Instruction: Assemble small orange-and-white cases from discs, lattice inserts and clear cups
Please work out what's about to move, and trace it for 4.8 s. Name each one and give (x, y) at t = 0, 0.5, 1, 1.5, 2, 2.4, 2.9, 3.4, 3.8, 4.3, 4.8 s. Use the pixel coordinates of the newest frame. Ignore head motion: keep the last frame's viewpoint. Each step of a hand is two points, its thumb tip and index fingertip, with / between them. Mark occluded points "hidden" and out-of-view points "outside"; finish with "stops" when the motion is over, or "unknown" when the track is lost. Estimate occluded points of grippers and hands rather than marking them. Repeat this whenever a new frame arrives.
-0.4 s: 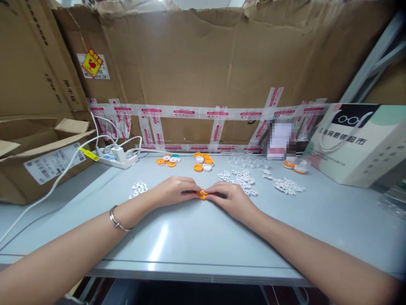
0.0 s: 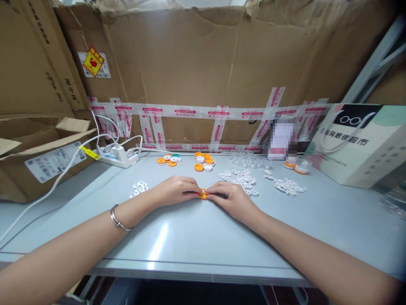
left hand: (198, 196)/(204, 196) (198, 195)/(205, 196) (198, 196)/(204, 196) (200, 198)/(205, 197) (159, 176)/(158, 176) (162, 187)/(163, 185) (157, 185)/(163, 186) (155, 186)/(162, 185) (159, 181)/(165, 182) (196, 188)/(198, 193) (195, 192)/(200, 196)
right hand: (208, 196)/(202, 195) (209, 196)/(202, 196) (209, 196)/(201, 197) (208, 195)/(203, 196) (208, 191)/(206, 187) (205, 198)/(204, 186) (205, 199)/(201, 191) stops

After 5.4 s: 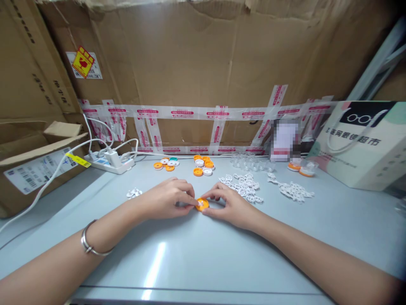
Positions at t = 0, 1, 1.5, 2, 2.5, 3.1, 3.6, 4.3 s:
small white gear: hidden hidden hidden hidden (202, 187) (206, 190) (205, 202) (204, 204)
left hand: (189, 205)/(199, 208) (167, 207)/(165, 201) (171, 204)/(170, 200) (161, 198)/(167, 201) (200, 188)/(201, 177) (203, 193)/(201, 180) (204, 210)/(201, 201) (205, 211)/(202, 202)
right hand: (203, 211)/(200, 202) (204, 216)/(201, 198) (210, 206)/(209, 190) (220, 182)/(220, 184) (210, 186)/(206, 183) (213, 192)/(209, 193) (212, 203)/(206, 205) (210, 205)/(205, 207)

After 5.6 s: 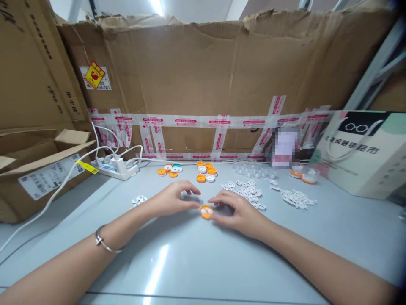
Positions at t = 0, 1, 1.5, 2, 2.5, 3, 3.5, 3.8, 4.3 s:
round white cap: (202, 169) (205, 168) (200, 177) (208, 201) (210, 210) stops
left hand: (200, 205)/(201, 197) (210, 171)/(204, 166) (198, 173)/(204, 180) (212, 201)/(207, 202) (218, 223)/(209, 210) (211, 216)/(212, 207) (213, 221)/(206, 207) (213, 222)/(208, 208) (210, 214)/(210, 208)

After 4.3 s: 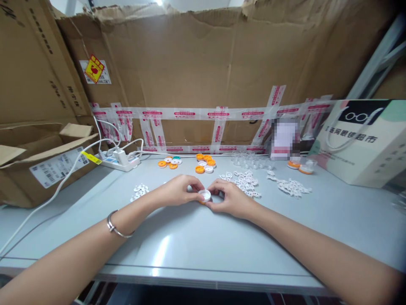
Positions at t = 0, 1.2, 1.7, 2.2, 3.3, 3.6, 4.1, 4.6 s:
white lattice holder with stem: hidden hidden hidden hidden (206, 174) (204, 176) (194, 166) (194, 166)
left hand: (205, 198)/(206, 194) (206, 196)/(206, 191) (205, 198)/(208, 190) (203, 191)/(204, 185) (208, 180)/(210, 171) (208, 184)/(212, 173) (196, 169)/(200, 164) (196, 168)/(201, 163)
right hand: (208, 203)/(205, 197) (210, 202)/(203, 192) (209, 196)/(205, 188) (269, 174)/(271, 173) (214, 180)/(217, 178) (211, 185)/(215, 186) (248, 168)/(251, 169) (246, 180)/(248, 180)

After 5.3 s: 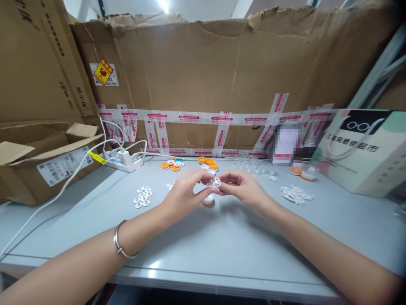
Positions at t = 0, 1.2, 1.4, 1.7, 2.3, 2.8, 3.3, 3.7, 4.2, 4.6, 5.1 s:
white lattice holder with stem: (213, 182) (209, 176) (210, 176) (211, 177) (212, 175) (210, 172) (211, 175) (214, 182) stops
white lattice insert: (217, 182) (214, 174) (215, 174) (215, 174) (216, 174) (212, 173) (214, 176) (215, 185) stops
white lattice insert: hidden hidden hidden hidden hidden (251, 175) (238, 164) (221, 177) (215, 176) stops
left hand: (216, 189)/(215, 182) (209, 179)/(212, 175) (210, 180)/(213, 174) (212, 181)/(215, 179) (206, 178)/(216, 172) (204, 176)/(211, 170) (207, 181)/(213, 172) (210, 186)/(215, 174) (210, 183)/(216, 174) (210, 184)/(215, 173) (211, 185)/(213, 171)
right hand: (216, 183)/(216, 182) (220, 171)/(211, 172) (222, 171)/(211, 172) (216, 177)/(214, 175) (220, 172)/(215, 169) (250, 176)/(254, 178) (239, 162)/(240, 163) (225, 178)/(220, 176) (226, 186)/(215, 180) (221, 183)/(216, 176) (220, 186)/(216, 180)

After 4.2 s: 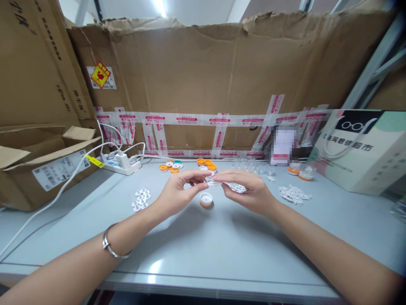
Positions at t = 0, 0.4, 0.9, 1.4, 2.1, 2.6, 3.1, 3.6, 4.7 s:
white lattice holder with stem: (210, 180) (210, 181) (211, 181) (211, 182) (213, 185) (213, 184) (214, 186) (209, 174) (207, 189)
white lattice insert: (213, 183) (213, 183) (214, 184) (214, 184) (216, 186) (216, 185) (216, 187) (209, 172) (207, 187)
white lattice insert: (213, 178) (213, 179) (213, 179) (214, 181) (216, 183) (216, 183) (216, 184) (208, 169) (207, 186)
left hand: (208, 185)/(213, 175) (208, 186)/(212, 174) (209, 186)/(210, 173) (209, 185)/(210, 174) (212, 188)/(213, 185) (209, 190)/(214, 187) (209, 190)/(212, 192) (207, 178)/(211, 182) (208, 188)/(210, 185)
right hand: (224, 187)/(212, 181) (219, 185)/(214, 178) (218, 188)/(214, 182) (221, 190)/(214, 181) (222, 189)/(214, 182) (219, 189)/(214, 182) (219, 188)/(213, 184) (214, 182)/(210, 170) (208, 204)/(209, 189)

